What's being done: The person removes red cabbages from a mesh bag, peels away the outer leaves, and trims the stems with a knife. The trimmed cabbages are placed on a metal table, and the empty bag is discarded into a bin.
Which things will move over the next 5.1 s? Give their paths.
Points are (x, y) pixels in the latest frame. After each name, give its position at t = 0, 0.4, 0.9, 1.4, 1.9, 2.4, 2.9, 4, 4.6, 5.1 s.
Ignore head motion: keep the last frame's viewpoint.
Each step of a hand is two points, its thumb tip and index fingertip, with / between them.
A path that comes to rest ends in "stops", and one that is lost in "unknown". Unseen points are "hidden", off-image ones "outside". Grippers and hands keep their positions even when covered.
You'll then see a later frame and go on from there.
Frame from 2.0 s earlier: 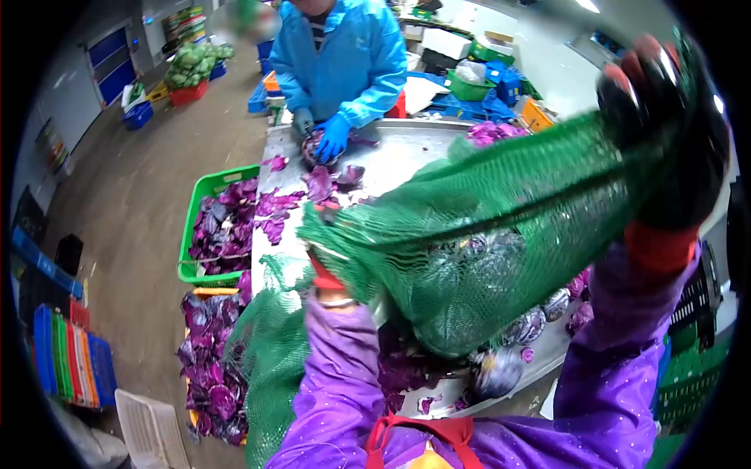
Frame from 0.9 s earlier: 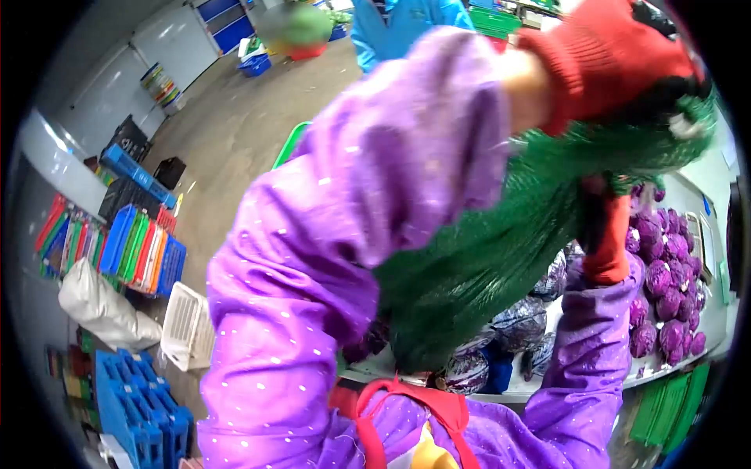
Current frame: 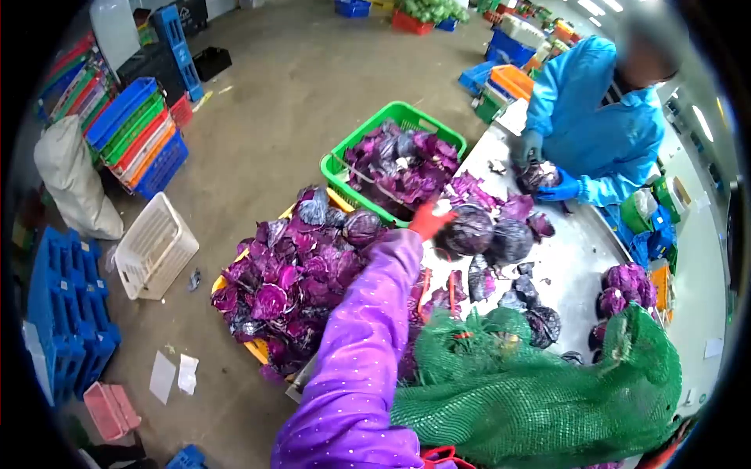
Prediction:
green mesh bag: (540, 393) (535, 373) (549, 388) (547, 443) (579, 350) (543, 412) (550, 439) (620, 377) (564, 343) (495, 325)
left hand: (452, 213)/(437, 192) (507, 286)/(516, 241) (449, 382)/(463, 357) (484, 427)/(489, 367) (627, 251)/(625, 227) (491, 465)/(498, 438) (575, 435)/(584, 394) (665, 329)/(661, 301) (598, 298)/(589, 268) (431, 330)/(436, 307)

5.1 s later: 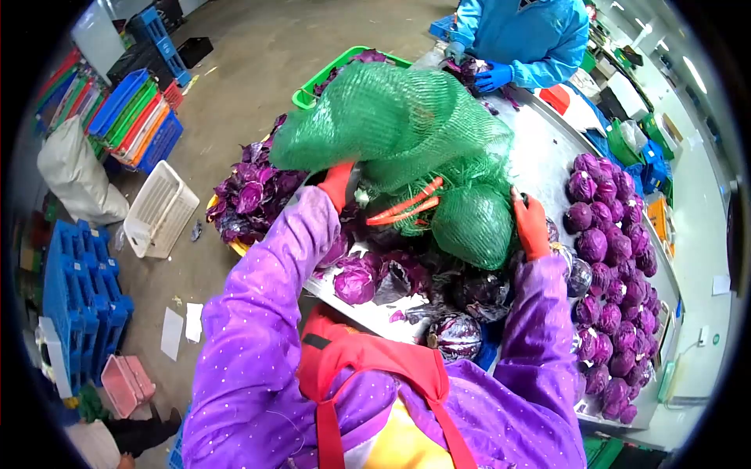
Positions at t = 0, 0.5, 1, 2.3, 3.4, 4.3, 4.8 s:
green mesh bag: (411, 147) (417, 139) (464, 100) (109, 375) (97, 401) hidden hidden
left hand: (359, 160)/(362, 144) (362, 165)/(367, 140) (408, 67)/(417, 68) (99, 413)/(99, 410) (100, 411)/(99, 411) (253, 275)/(258, 253) (371, 312)/(374, 284)
right hand: (513, 194)/(516, 204) (489, 234)/(519, 214) (615, 189)/(613, 183) (350, 253)/(352, 234) (391, 255)/(395, 239) (501, 372)/(508, 364) (475, 356)/(494, 341)

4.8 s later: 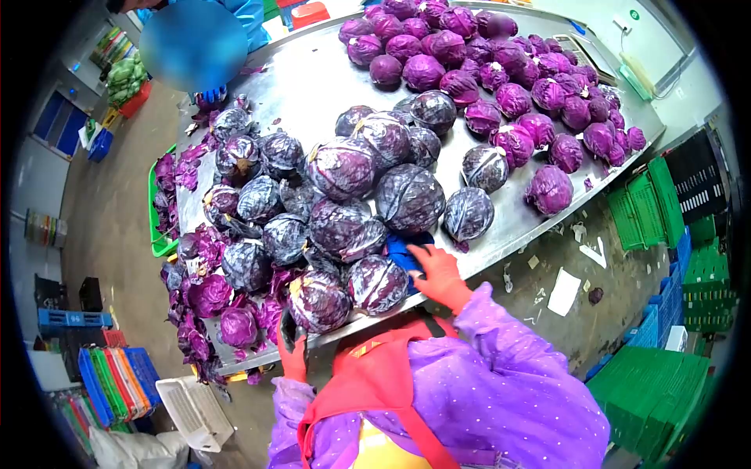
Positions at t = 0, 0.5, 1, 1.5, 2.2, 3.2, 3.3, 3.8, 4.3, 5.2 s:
dark purple cabbage: (319, 301) (322, 303) (302, 317) (307, 318) (320, 302) (278, 324) (279, 323) (269, 320) (250, 310) (239, 311)
large dark red cabbage: (347, 229) (347, 229) (347, 229) (377, 204) hidden hidden hidden (394, 202) stops
large brownish red cabbage: (341, 168) (341, 168) (320, 172) (369, 142) stops
left hand: (303, 336)/(284, 316) (326, 335)/(292, 297) (305, 350)/(265, 327) (296, 358)/(265, 333) (317, 319)/(291, 292) (283, 357)/(244, 335) (278, 360)/(244, 343) (281, 347)/(235, 328) (238, 332)/(215, 321) (225, 337)/(189, 327)
right hand: (413, 274)/(413, 246) (402, 233)/(417, 233) (342, 157)/(348, 148) (372, 208)/(383, 170) (299, 267)/(264, 248) (258, 230)/(246, 208) (253, 231)/(246, 212) (340, 242)/(314, 221) (327, 288)/(323, 268) (323, 264)/(329, 257)

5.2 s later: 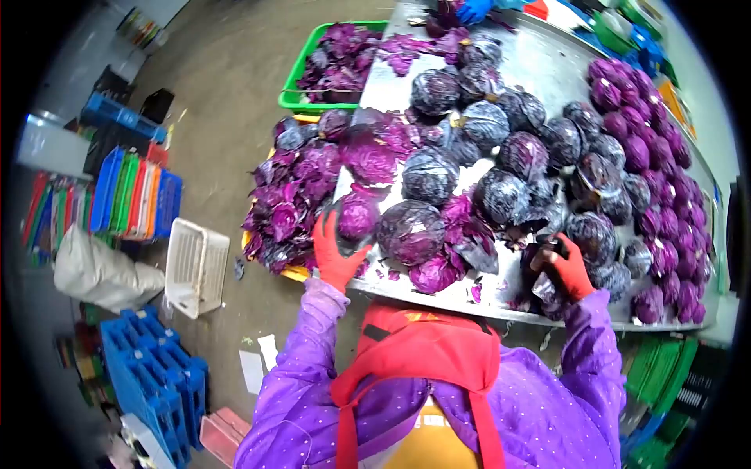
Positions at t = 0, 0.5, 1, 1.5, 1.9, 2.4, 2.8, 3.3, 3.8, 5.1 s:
wooden-handled knife: hidden (490, 262) (385, 185) (433, 186) (532, 199) (558, 230) (587, 230) (613, 231) (632, 231) (406, 236)
bright purple peeled cabbage: (356, 216) (337, 201) (312, 205) (385, 215) (458, 229) (496, 257) (593, 272) (672, 274) hidden hidden
dark purple cabbage: (411, 232) (411, 232) (411, 232) (411, 232) (411, 232) (411, 232) (411, 232) (411, 232) (408, 234) (370, 216)
left hand: (364, 246)/(332, 209) (326, 210)/(321, 196) (304, 205)/(343, 207) (348, 177)/(404, 194) (432, 186)/(475, 202) (494, 229)/(519, 260) (595, 232)/(603, 280) (567, 228)/(571, 243) (427, 272)/(399, 233) (381, 227)/(340, 187)
right hand: (546, 254)/(544, 249) (484, 278)/(484, 272) (371, 214)/(374, 196) (415, 226)/(426, 196) (512, 218)/(506, 200) (554, 240)/(541, 234) (612, 292)/(600, 260) (685, 278)/(676, 279) (624, 235)/(619, 232) (401, 256)/(409, 234)

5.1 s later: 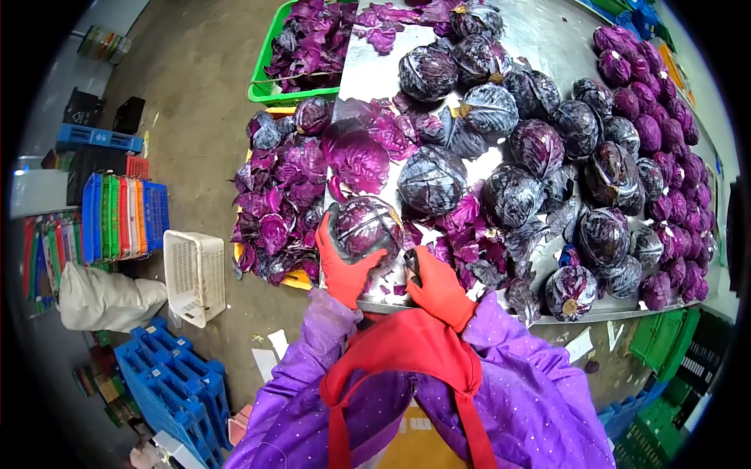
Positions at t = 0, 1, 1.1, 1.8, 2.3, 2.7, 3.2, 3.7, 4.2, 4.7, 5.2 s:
wooden-handled knife: (410, 256) (384, 202) (359, 218) (390, 195) (387, 209) (407, 197) (410, 184) (358, 230) (394, 215) (369, 235) (400, 187)
dark purple cabbage: (366, 230) (344, 246) (351, 246) (356, 250) (356, 247) (363, 243) (355, 246) (365, 243) (361, 241) (374, 241) (361, 240)
left hand: (382, 252)/(328, 212) (341, 261)/(300, 233) (349, 263)/(306, 233) (347, 261)/(315, 229) (365, 270)/(314, 239) (374, 268)/(324, 231) (360, 270)/(303, 240) (376, 272)/(315, 232) (364, 267)/(312, 231) (379, 276)/(327, 227) (351, 279)/(325, 220)
right hand: (406, 280)/(414, 254) (387, 225)/(379, 215) (376, 244)/(367, 221) (396, 209)/(399, 200) (381, 246)/(394, 221) (410, 225)/(419, 209) (415, 215)/(420, 189) (369, 244)/(364, 208) (392, 230)/(396, 212) (383, 242)/(380, 205) (409, 203)/(409, 194)

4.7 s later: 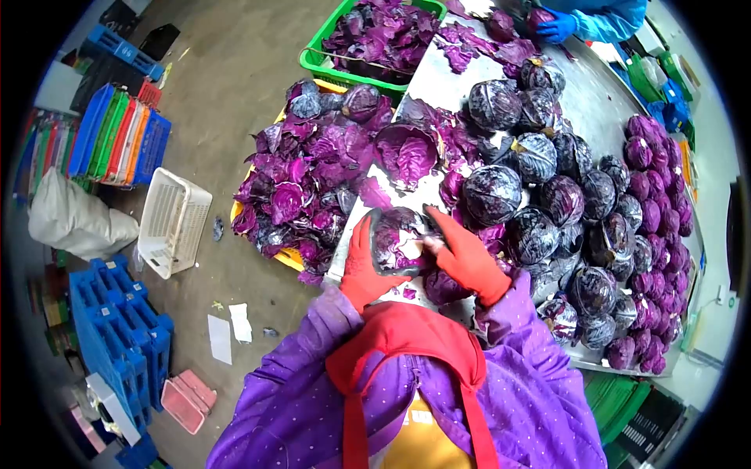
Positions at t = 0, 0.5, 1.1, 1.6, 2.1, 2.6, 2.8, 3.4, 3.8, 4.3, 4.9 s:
wooden-handled knife: (417, 232) (443, 197) (418, 226) (449, 194) (441, 233) (435, 221) (441, 183) (424, 232) (457, 218) (439, 198) (465, 210)
dark purple cabbage: (398, 240) (386, 236) (398, 232) (385, 230) (408, 237) (413, 231) (412, 234) (398, 237) (412, 237) (415, 234) (402, 239)
left hand: (406, 275)/(371, 213) (377, 271)/(369, 205) (408, 265)/(373, 203) (382, 265)/(360, 199) (418, 272)/(394, 199) (425, 264)/(399, 204) (417, 272)/(399, 206) (407, 273)/(374, 212) (418, 276)/(392, 211) (426, 272)/(403, 207) (394, 281)/(371, 224)
right hand: (430, 243)/(434, 208) (448, 215)/(447, 206) (426, 240)/(427, 208) (452, 216)/(453, 203) (428, 242)/(443, 198) (436, 232)/(436, 198) (437, 199)/(441, 188) (423, 251)/(430, 213) (446, 226)/(457, 199) (438, 222)/(442, 210) (458, 230)/(463, 215)

